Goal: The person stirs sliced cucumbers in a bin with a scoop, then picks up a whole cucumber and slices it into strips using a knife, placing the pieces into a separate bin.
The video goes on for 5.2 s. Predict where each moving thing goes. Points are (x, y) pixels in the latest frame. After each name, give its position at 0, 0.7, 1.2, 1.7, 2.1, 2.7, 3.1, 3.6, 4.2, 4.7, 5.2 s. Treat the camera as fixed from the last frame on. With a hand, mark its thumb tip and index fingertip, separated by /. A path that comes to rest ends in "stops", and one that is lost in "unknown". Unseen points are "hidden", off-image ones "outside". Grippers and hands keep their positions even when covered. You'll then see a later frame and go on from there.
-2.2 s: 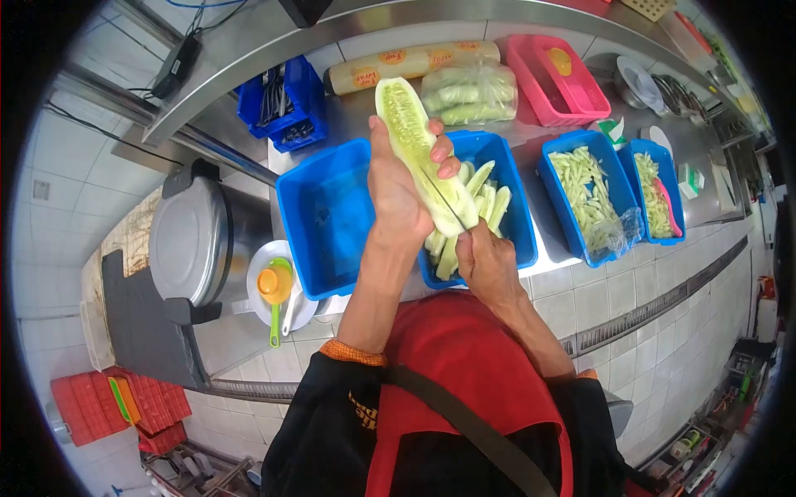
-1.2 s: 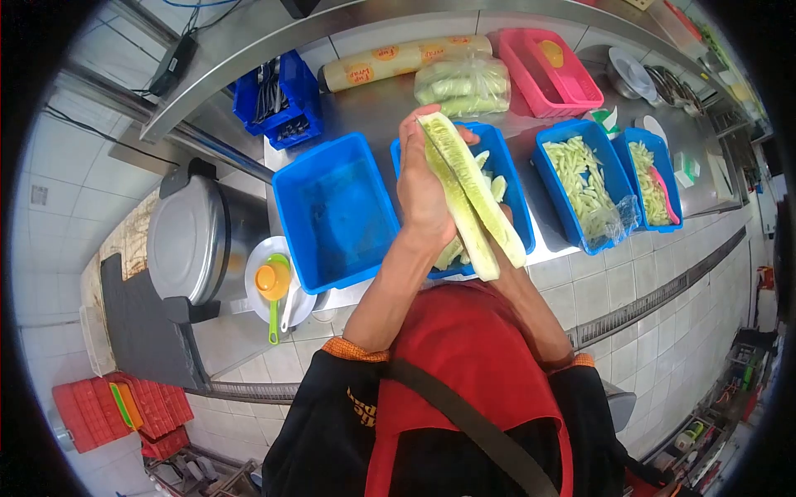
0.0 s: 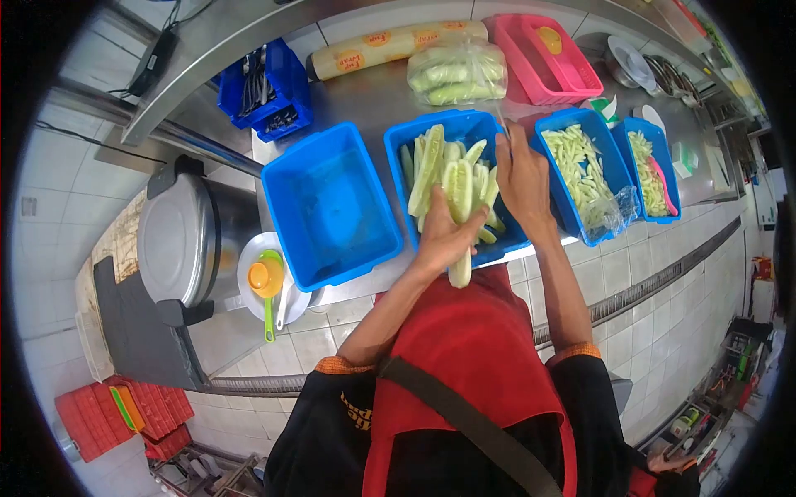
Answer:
kitchen knife with blue handle: (502, 124) (525, 184) (563, 201) (578, 188) (414, 212) (450, 191) (431, 166) (402, 170) (408, 189) (402, 207) (407, 169)
mostly empty blue plastic bin: (330, 205) (330, 205) (328, 205) (373, 206) (380, 213) stops
blue bin of cucumber spears: (458, 188) (460, 188) (492, 199) (503, 205) stops
peeled cucumber spear: (459, 221) (408, 200) (367, 211) (398, 232) (343, 226) (353, 232) (399, 232) (383, 237) (385, 233) (386, 229) (395, 202)
left hand: (484, 212)/(458, 191) (393, 169)/(412, 164) (396, 196)/(367, 181) (394, 198)/(406, 198) (324, 200)/(341, 186) (334, 209)/(350, 189) (384, 201)/(407, 177) (365, 206)/(384, 179) (364, 199)/(387, 176) (327, 197)/(398, 171) (404, 238)/(386, 192)
right hand: (500, 143)/(502, 128) (521, 200)/(528, 179) (553, 217)/(562, 207) (567, 202)/(579, 193) (427, 220)/(440, 197) (457, 209)/(468, 190) (451, 186)/(454, 174) (428, 188)/(427, 169) (427, 207)/(428, 193) (420, 217)/(420, 207) (413, 189)/(408, 182)

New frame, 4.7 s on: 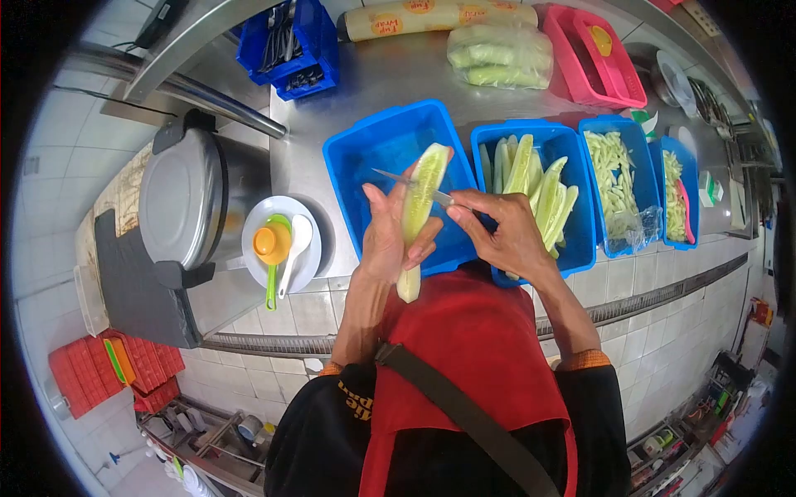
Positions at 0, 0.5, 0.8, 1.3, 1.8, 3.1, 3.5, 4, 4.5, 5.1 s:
kitchen knife with blue handle: (437, 195) (446, 154) (425, 173) (429, 186) (416, 207) (400, 218) (431, 190) (413, 186) (389, 177) (414, 211)
peeled cucumber spear: (418, 220) (428, 188) (403, 174) (410, 176) (403, 174) (384, 182) (395, 190) (389, 190) (379, 184) (388, 185)
left hand: (358, 178)/(437, 155) (434, 229)/(418, 174) (418, 209)/(399, 161) (424, 209)/(406, 161) (375, 186)/(399, 158) (392, 182)/(378, 169) (390, 180)/(384, 164) (340, 155)/(386, 139) (339, 168)/(386, 158) (348, 169)/(393, 160)
right hand: (455, 211)/(456, 198) (451, 177)/(445, 168) (443, 190)/(447, 184) (444, 206)/(448, 201) (433, 222)/(435, 216) (418, 244)/(420, 251) (409, 227)/(419, 209) (427, 211)/(421, 170) (420, 221)/(403, 180) (422, 225)/(408, 194)

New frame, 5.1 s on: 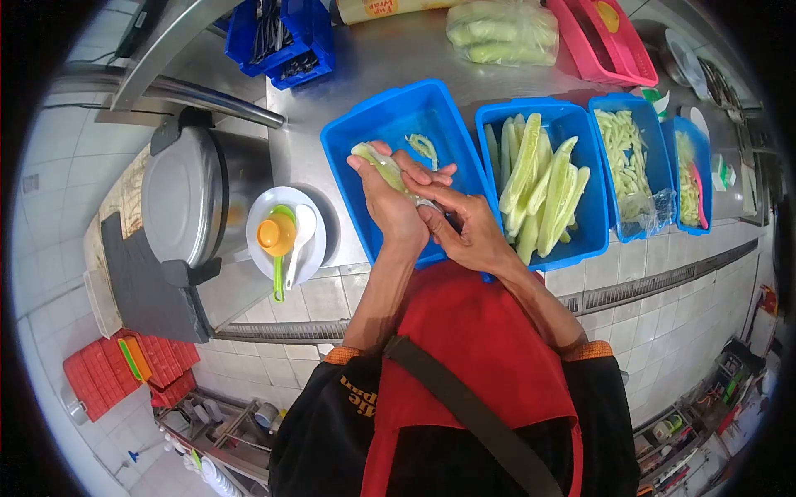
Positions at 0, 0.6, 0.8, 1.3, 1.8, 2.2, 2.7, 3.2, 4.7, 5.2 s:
kitchen knife with blue handle: (417, 199) (437, 139) (369, 181) (389, 193) (399, 187) (461, 205) (637, 194) (576, 206) (460, 121) (446, 157)
peeled cucumber spear: (387, 174) (380, 198) (366, 189) (376, 194) (396, 197) (430, 227) (638, 159) (631, 169) stops
peeled cucumber spear: hidden hidden hidden hidden hidden (562, 195) (562, 195) (562, 196) (409, 194) (405, 192)
left hand: (344, 159)/(391, 147) (314, 174)/(347, 150) (317, 173)/(352, 148) (324, 183)/(357, 166) (346, 176)/(379, 162) (371, 152)/(378, 145) (413, 189)/(404, 173) (416, 200)/(409, 160) (417, 204)/(430, 150) (412, 198)/(418, 147)
right hand: (425, 214)/(409, 182) (468, 183)/(446, 145) (412, 214)/(387, 178) (423, 224)/(389, 189) (435, 219)/(416, 184) (448, 244)/(449, 193) (608, 190)/(634, 187) (548, 222)/(566, 220) (484, 139)/(484, 124) (466, 175)/(466, 156)

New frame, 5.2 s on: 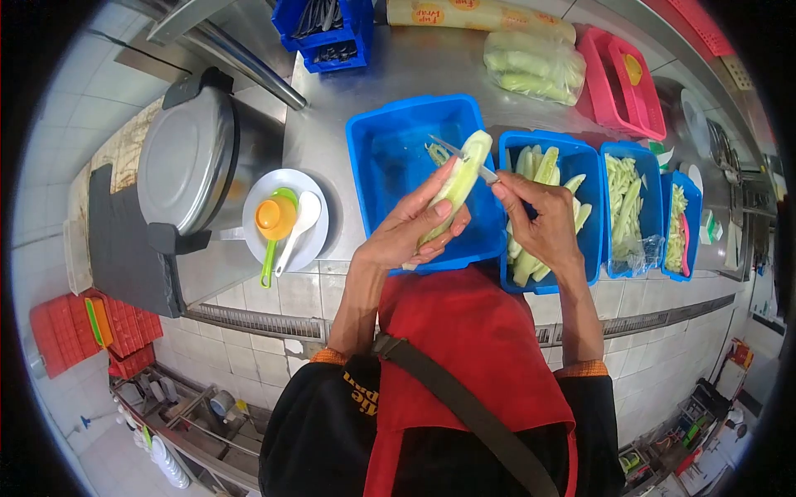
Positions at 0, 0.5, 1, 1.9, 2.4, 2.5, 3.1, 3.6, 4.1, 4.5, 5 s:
kitchen knife with blue handle: (481, 170) (465, 194) (464, 166) (438, 194) (423, 226) (420, 230) (429, 206) (460, 147) (563, 170) (614, 187) (606, 161)
peeled cucumber spear: (453, 193) (466, 188) (441, 186) (433, 167) (431, 161) (427, 161) (408, 171) (435, 172) (596, 178) (643, 222) hidden
left hand: (447, 202)/(457, 155) (463, 207)/(470, 168) (443, 227)/(435, 175) (382, 163)/(427, 152) (320, 175)/(425, 147) (316, 181)/(420, 145) (404, 160)/(408, 145) (439, 187)/(406, 146) (433, 205)/(427, 185) (561, 223)/(564, 194) (570, 211)/(574, 172)
right hand: (497, 190)/(499, 173) (483, 208)/(483, 197) (473, 185)/(470, 178) (454, 206)/(454, 200) (437, 237)/(436, 233) (435, 240)/(433, 237) (445, 225)/(437, 233) (431, 154)/(436, 153) (625, 153)/(614, 155) (596, 186)/(606, 191) (585, 174)/(595, 166)

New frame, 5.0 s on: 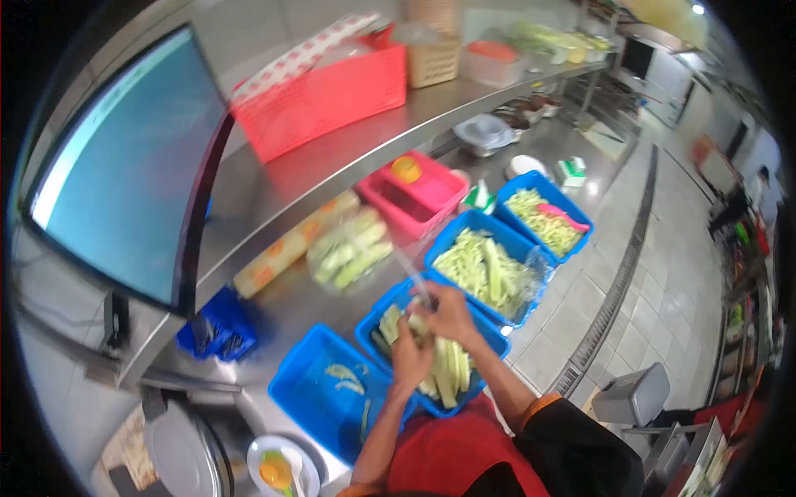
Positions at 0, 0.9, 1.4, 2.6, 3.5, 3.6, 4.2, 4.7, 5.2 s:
kitchen knife with blue handle: (418, 282) (326, 353) (311, 361) (323, 381) (310, 383) (306, 378) (322, 412) (319, 422) (325, 426)
peeled cucumber spear: (417, 333) (332, 414) (306, 415) (308, 397) (295, 394) (294, 394) (291, 390) (285, 399) (285, 404)
left hand: (432, 335)/(410, 310) (326, 402)/(337, 374) (303, 409)/(308, 380) (336, 412)/(316, 389) (279, 404)/(305, 384) (279, 405)/(305, 386) (269, 410)/(302, 384) (259, 430)/(293, 387) (261, 440)/(289, 390)
right hand: (413, 308)/(416, 293) (330, 370)/(331, 357) (327, 365)/(325, 353) (333, 389)/(334, 382) (323, 388)/(326, 383) (320, 385)/(324, 380) (325, 417)/(327, 413) (327, 425)/(334, 423) (338, 431)/(347, 432)

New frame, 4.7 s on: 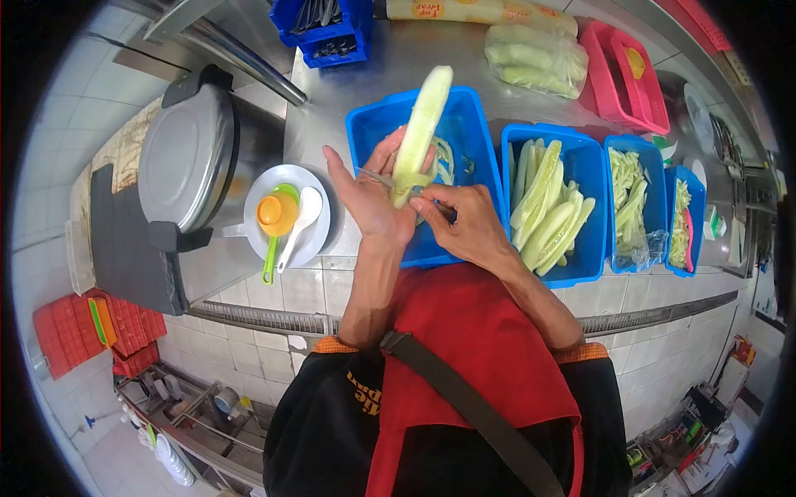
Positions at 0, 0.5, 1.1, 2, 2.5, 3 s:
kitchen knife with blue handle: (409, 191) (403, 200) (470, 159) (627, 229) (553, 136) (532, 130)
peeled cucumber spear: (420, 133) (411, 139) (413, 141) (651, 207) stops
peeled cucumber spear: (537, 184) (537, 184) (537, 184) (545, 177) (500, 191) (484, 190)
left hand: (320, 154)/(406, 128) (311, 169)/(398, 128) (396, 133)/(393, 131) (536, 193)/(535, 157) (507, 191)/(515, 156) (486, 188)/(496, 146)
right hand: (419, 202)/(425, 204) (416, 216)/(422, 224) (441, 176)/(442, 186) (641, 226)/(628, 215) (565, 154)/(572, 149) (543, 150)/(551, 142)

